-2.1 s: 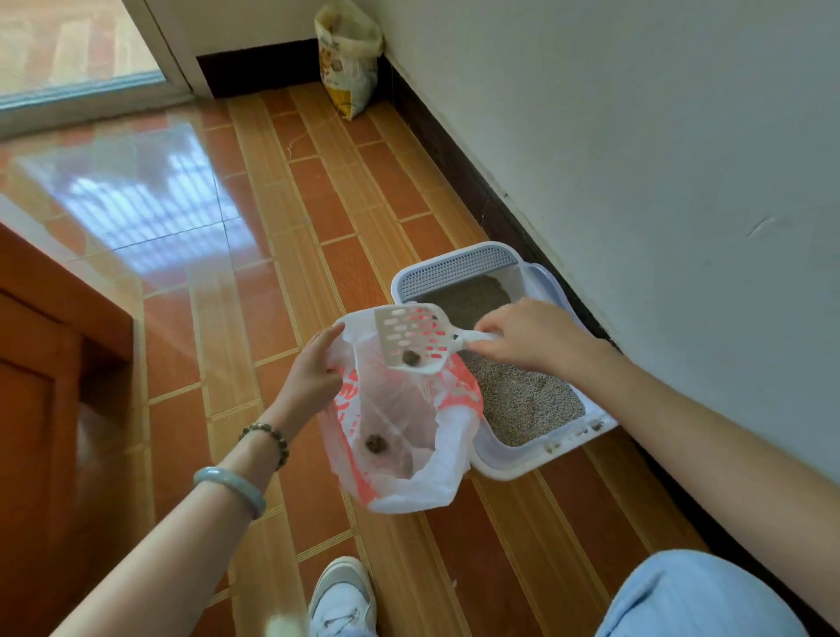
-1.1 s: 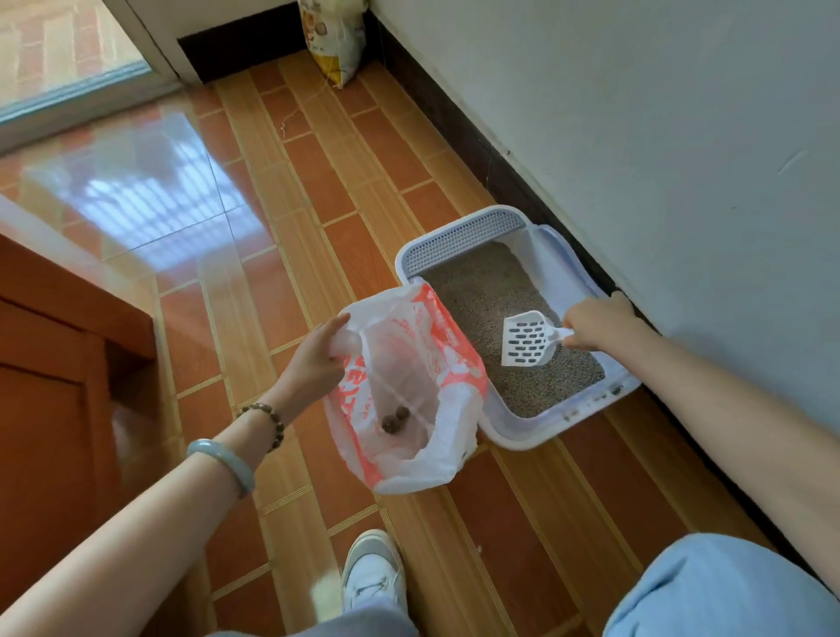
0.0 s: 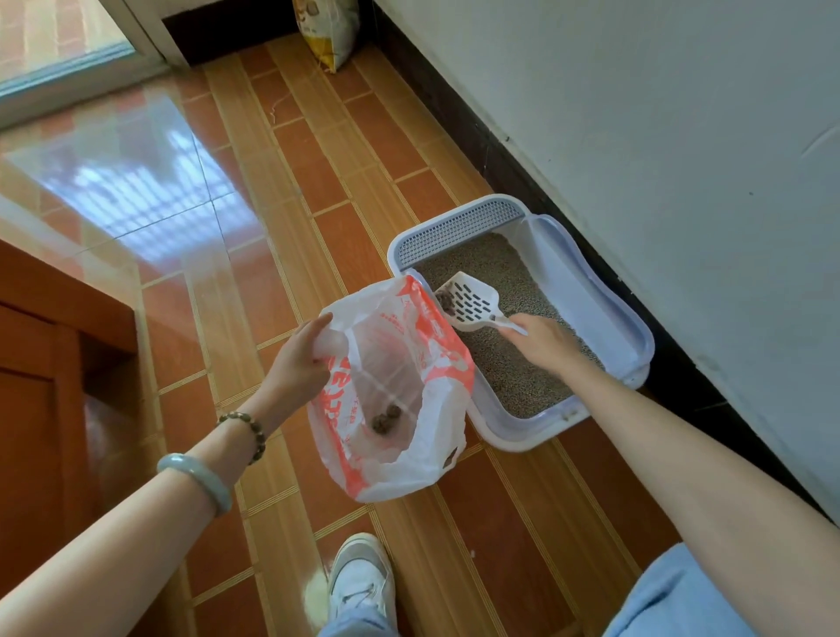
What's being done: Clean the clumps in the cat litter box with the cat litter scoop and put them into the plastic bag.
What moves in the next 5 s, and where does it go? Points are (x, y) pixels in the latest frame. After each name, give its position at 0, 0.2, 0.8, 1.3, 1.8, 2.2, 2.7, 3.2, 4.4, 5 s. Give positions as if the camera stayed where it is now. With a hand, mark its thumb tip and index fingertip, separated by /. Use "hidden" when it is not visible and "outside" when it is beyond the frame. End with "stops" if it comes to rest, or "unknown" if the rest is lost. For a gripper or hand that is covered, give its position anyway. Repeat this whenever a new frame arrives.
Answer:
white slotted litter scoop: (475, 305) (493, 286) (513, 289) (403, 326) (393, 338) (514, 284) (544, 379) (517, 382) (480, 332) (494, 296)
left hand: (327, 362)/(328, 313) (325, 362)/(330, 312) (322, 363)/(330, 314) (303, 358)/(311, 322) (309, 349)/(321, 343) (305, 343)/(315, 342) (311, 335)/(319, 333) (314, 341)/(323, 337) (321, 346)/(332, 346) (330, 344)/(338, 342)
right hand: (499, 326)/(507, 333) (527, 311)/(529, 311) (561, 316)/(563, 300) (471, 346)/(482, 334) (479, 322)/(455, 319) (556, 299)/(572, 296) (570, 361)/(587, 349) (548, 379)/(568, 376) (488, 345)/(501, 359) (530, 322)/(538, 334)

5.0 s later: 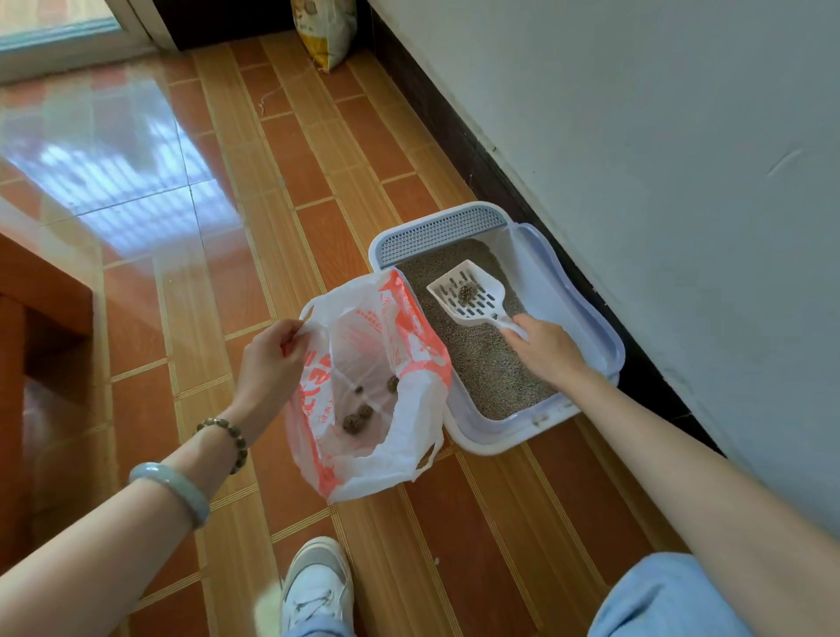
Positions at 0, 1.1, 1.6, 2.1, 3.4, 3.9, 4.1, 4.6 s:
white slotted litter scoop: (474, 297) (412, 298) (373, 349) (386, 316) (442, 303) (483, 292) (490, 280) (494, 284)
right hand: (508, 325)/(515, 338) (467, 319)/(467, 307) (454, 331)/(436, 331) (445, 344)/(439, 330) (452, 321)/(463, 337) (513, 321)/(517, 331) (523, 313)/(527, 322) (533, 313)/(534, 310)

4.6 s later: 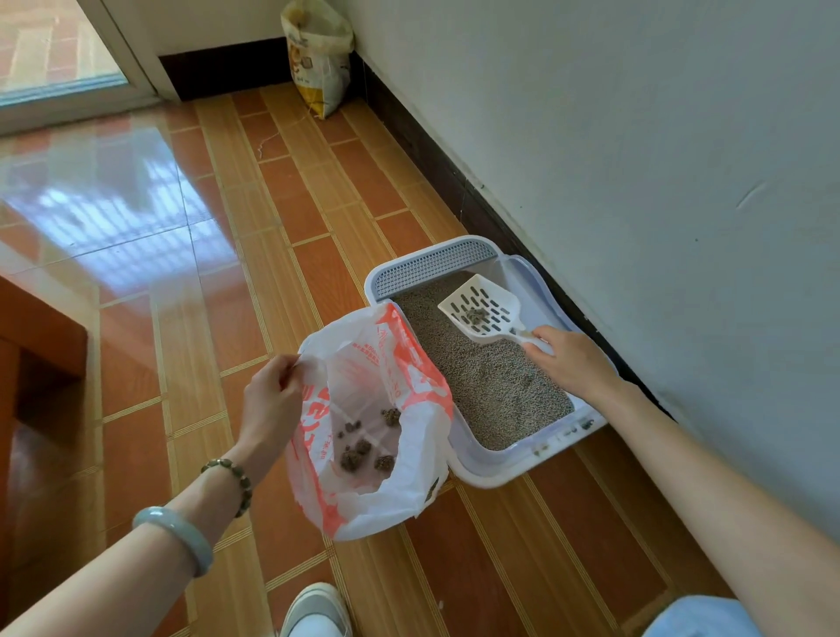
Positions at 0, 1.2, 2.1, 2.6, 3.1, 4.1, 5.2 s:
white slotted litter scoop: (488, 314) (369, 381) (475, 325) (420, 299) (444, 344) (511, 404) (494, 314)
left hand: (297, 366)/(312, 364) (284, 369)/(299, 369) (272, 369)/(287, 367) (273, 373)/(287, 369) (277, 373)/(293, 368) (281, 375)/(294, 369) (286, 375)/(297, 368)
right hand: (527, 341)/(528, 338) (444, 394)/(434, 378) (526, 349)/(510, 340) (451, 321)/(444, 309) (482, 360)/(470, 351) (541, 404)/(558, 404) (537, 343)/(537, 347)

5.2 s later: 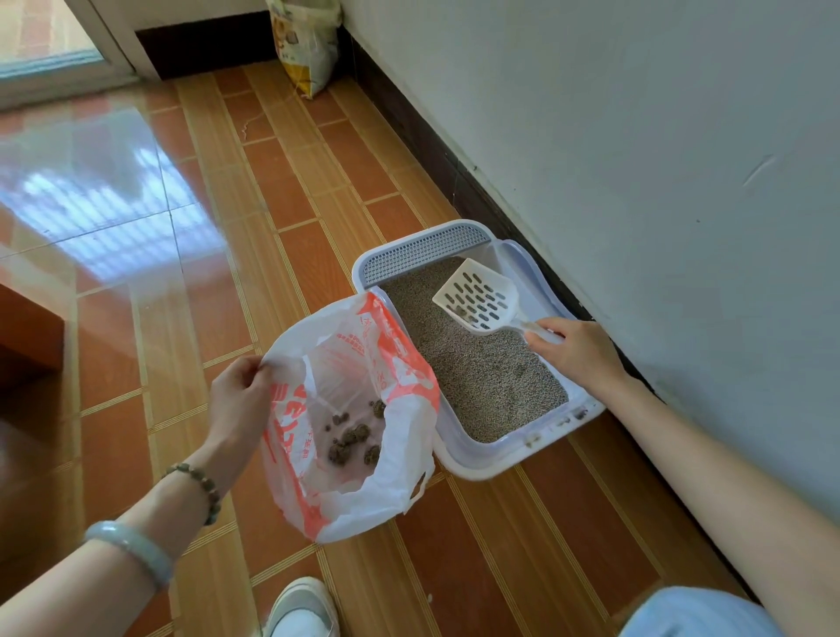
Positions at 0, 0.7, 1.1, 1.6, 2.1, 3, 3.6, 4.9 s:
white slotted litter scoop: (484, 301) (383, 321) (349, 379) (388, 324) (492, 386) (431, 339) (466, 303) (481, 308)
left hand: (265, 366)/(278, 359) (259, 363)/(276, 357) (254, 368)/(271, 362) (256, 369)/(274, 365) (259, 365)/(272, 358) (247, 368)/(264, 365) (257, 366)/(270, 362) (242, 367)/(257, 363)
right hand: (529, 331)/(529, 335) (449, 339)/(459, 337) (431, 353)/(419, 355) (446, 354)/(441, 343) (512, 383)/(544, 377) (438, 356)/(455, 373) (496, 333)/(507, 351) (513, 316)/(547, 327)

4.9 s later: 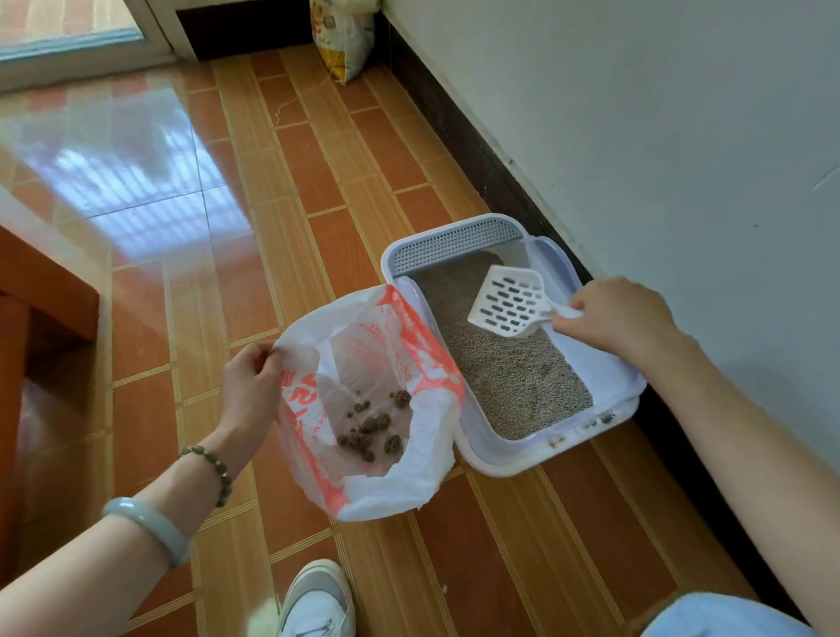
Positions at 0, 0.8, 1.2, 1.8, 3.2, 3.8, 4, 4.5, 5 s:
white slotted litter scoop: (516, 303) (453, 319) (458, 299) (542, 328) (492, 304) (442, 277) (435, 281) (461, 323) (519, 313)
right hand: (549, 314)/(584, 327) (453, 329)/(474, 348) (475, 321)/(494, 343) (581, 332)/(600, 334) (532, 325)/(532, 315) (465, 315)/(462, 295) (460, 312)/(455, 297) (503, 340)/(490, 327) (570, 331)/(571, 334)

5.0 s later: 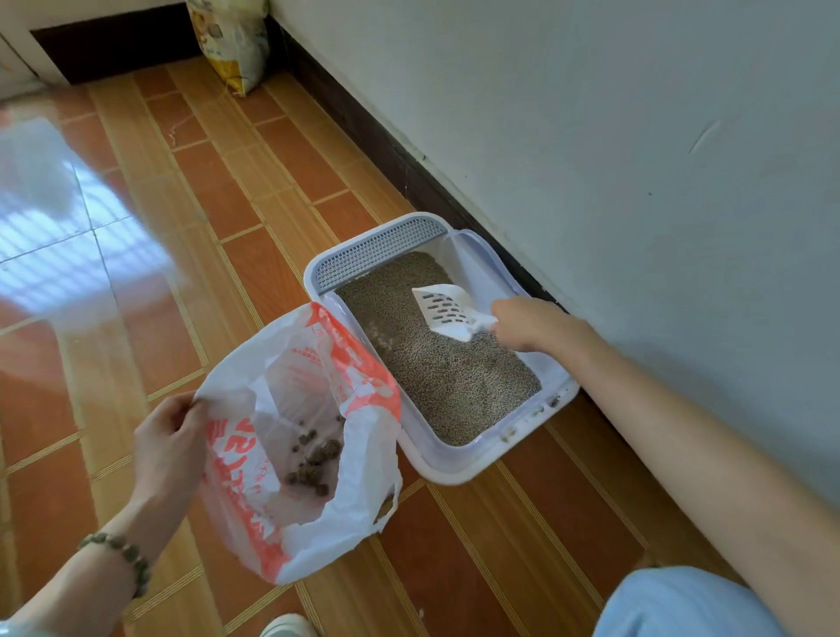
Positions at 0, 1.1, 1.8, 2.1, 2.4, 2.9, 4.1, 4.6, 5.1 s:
white slotted litter scoop: (450, 313) (405, 329) (419, 349) (407, 346) (412, 354) (424, 332) (406, 338) (385, 310) (409, 300)
left hand: (201, 399)/(214, 390) (199, 403)/(216, 395) (195, 408)/(213, 399) (201, 405)/(218, 400) (196, 407)/(215, 403) (210, 400)/(225, 392) (210, 406)/(229, 399) stops
right hand: (503, 322)/(504, 325) (443, 323)/(441, 319) (457, 315)/(452, 324) (431, 300)/(425, 307) (448, 321)/(436, 332) (485, 333)/(463, 335) (442, 334)/(446, 338) (416, 341)/(416, 335) (447, 309)/(447, 306)

